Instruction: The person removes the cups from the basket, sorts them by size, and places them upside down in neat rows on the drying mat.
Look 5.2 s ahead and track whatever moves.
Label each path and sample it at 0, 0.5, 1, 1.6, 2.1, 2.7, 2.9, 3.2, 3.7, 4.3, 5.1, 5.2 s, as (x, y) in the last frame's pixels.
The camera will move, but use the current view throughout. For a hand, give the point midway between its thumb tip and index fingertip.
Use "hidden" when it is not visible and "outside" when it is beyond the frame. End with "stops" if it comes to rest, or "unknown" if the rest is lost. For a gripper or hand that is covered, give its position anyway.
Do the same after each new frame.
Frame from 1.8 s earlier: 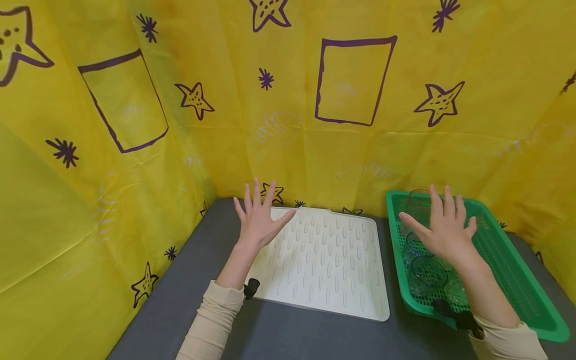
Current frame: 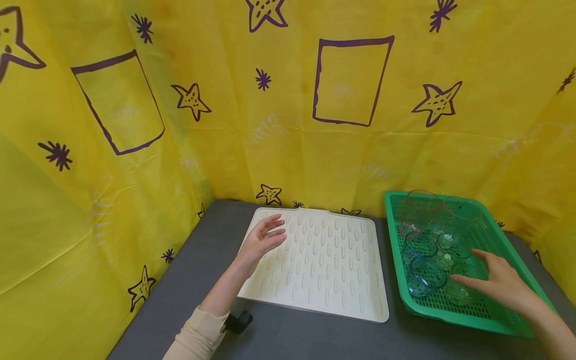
small green glass cup: (465, 283) (465, 283) (465, 282) (467, 280) (468, 269) (440, 248) (420, 246) (396, 244) (353, 246) (328, 254) (320, 260) (321, 260)
left hand: (279, 226) (277, 233) (278, 236) (279, 239) (279, 241) (280, 242) (282, 241) (285, 241) (290, 244) (301, 253) (316, 261) (316, 261)
right hand: (465, 262) (471, 272) (468, 278) (470, 273) (477, 257) (442, 241) (425, 236) (394, 233) (350, 238) (326, 247) (315, 256) (315, 257)

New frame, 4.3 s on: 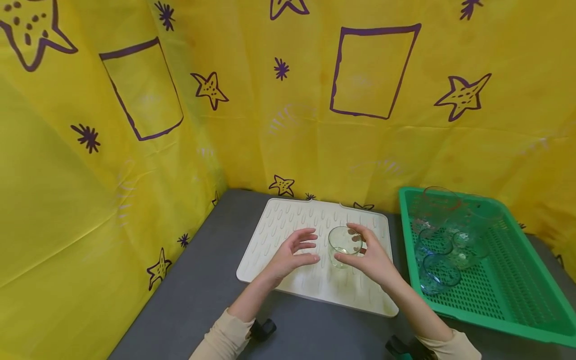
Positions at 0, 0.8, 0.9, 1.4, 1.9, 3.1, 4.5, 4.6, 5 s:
small green glass cup: (344, 246) (335, 251) (335, 251) (329, 248) (333, 248) (335, 256) (318, 234) (317, 231) (310, 223)
left hand: (314, 245) (329, 253) (329, 254) (323, 247) (324, 247) (322, 251) (253, 218) (250, 220) (252, 227)
right hand: (339, 240) (328, 248) (328, 249) (334, 251) (331, 252) (335, 258) (322, 232) (320, 229) (311, 220)

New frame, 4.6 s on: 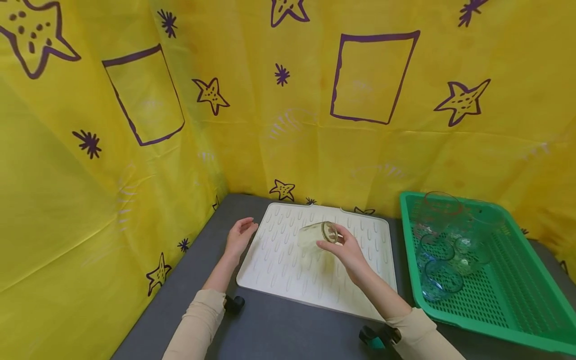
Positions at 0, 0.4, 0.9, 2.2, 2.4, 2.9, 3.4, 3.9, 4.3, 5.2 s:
small green glass cup: (318, 236) (311, 228) (301, 219) (293, 215) stops
left hand: (250, 224) (252, 232) (254, 235) stops
right hand: (320, 234) (312, 225) (300, 214) (292, 211) (296, 212) (314, 220) (348, 232) (399, 237) (434, 251) (447, 278)

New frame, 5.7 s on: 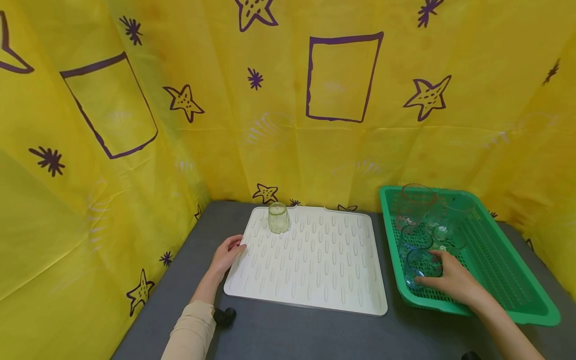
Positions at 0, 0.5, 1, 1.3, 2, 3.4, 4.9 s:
small blue glass cup: (421, 269) (422, 268) (416, 243) (401, 233) (355, 251) (327, 271) (329, 274)
left hand: (239, 243) (239, 243) (239, 243) (240, 242) (264, 233) (324, 271) (320, 270)
right hand: (424, 266) (426, 263) (418, 241) (407, 226) (356, 246) (331, 269) (331, 281)

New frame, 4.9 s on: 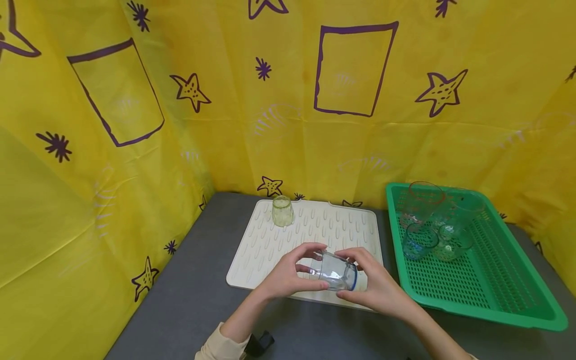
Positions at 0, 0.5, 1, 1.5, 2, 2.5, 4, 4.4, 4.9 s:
small blue glass cup: (335, 271) (332, 264) (331, 262) (325, 258) (326, 239) (322, 226) (307, 215) stops
left hand: (324, 266) (318, 259) (316, 256) (308, 253) (267, 236) (243, 234) (246, 248) stops
right hand: (334, 277) (337, 266) (337, 262) (332, 257) (331, 240) (327, 225) (306, 211) stops

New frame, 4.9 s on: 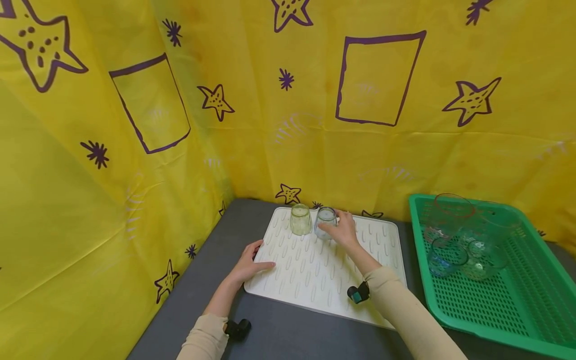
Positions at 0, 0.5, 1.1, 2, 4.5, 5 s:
right hand: (324, 218) (327, 217) (341, 217) (408, 218) (488, 255) unknown

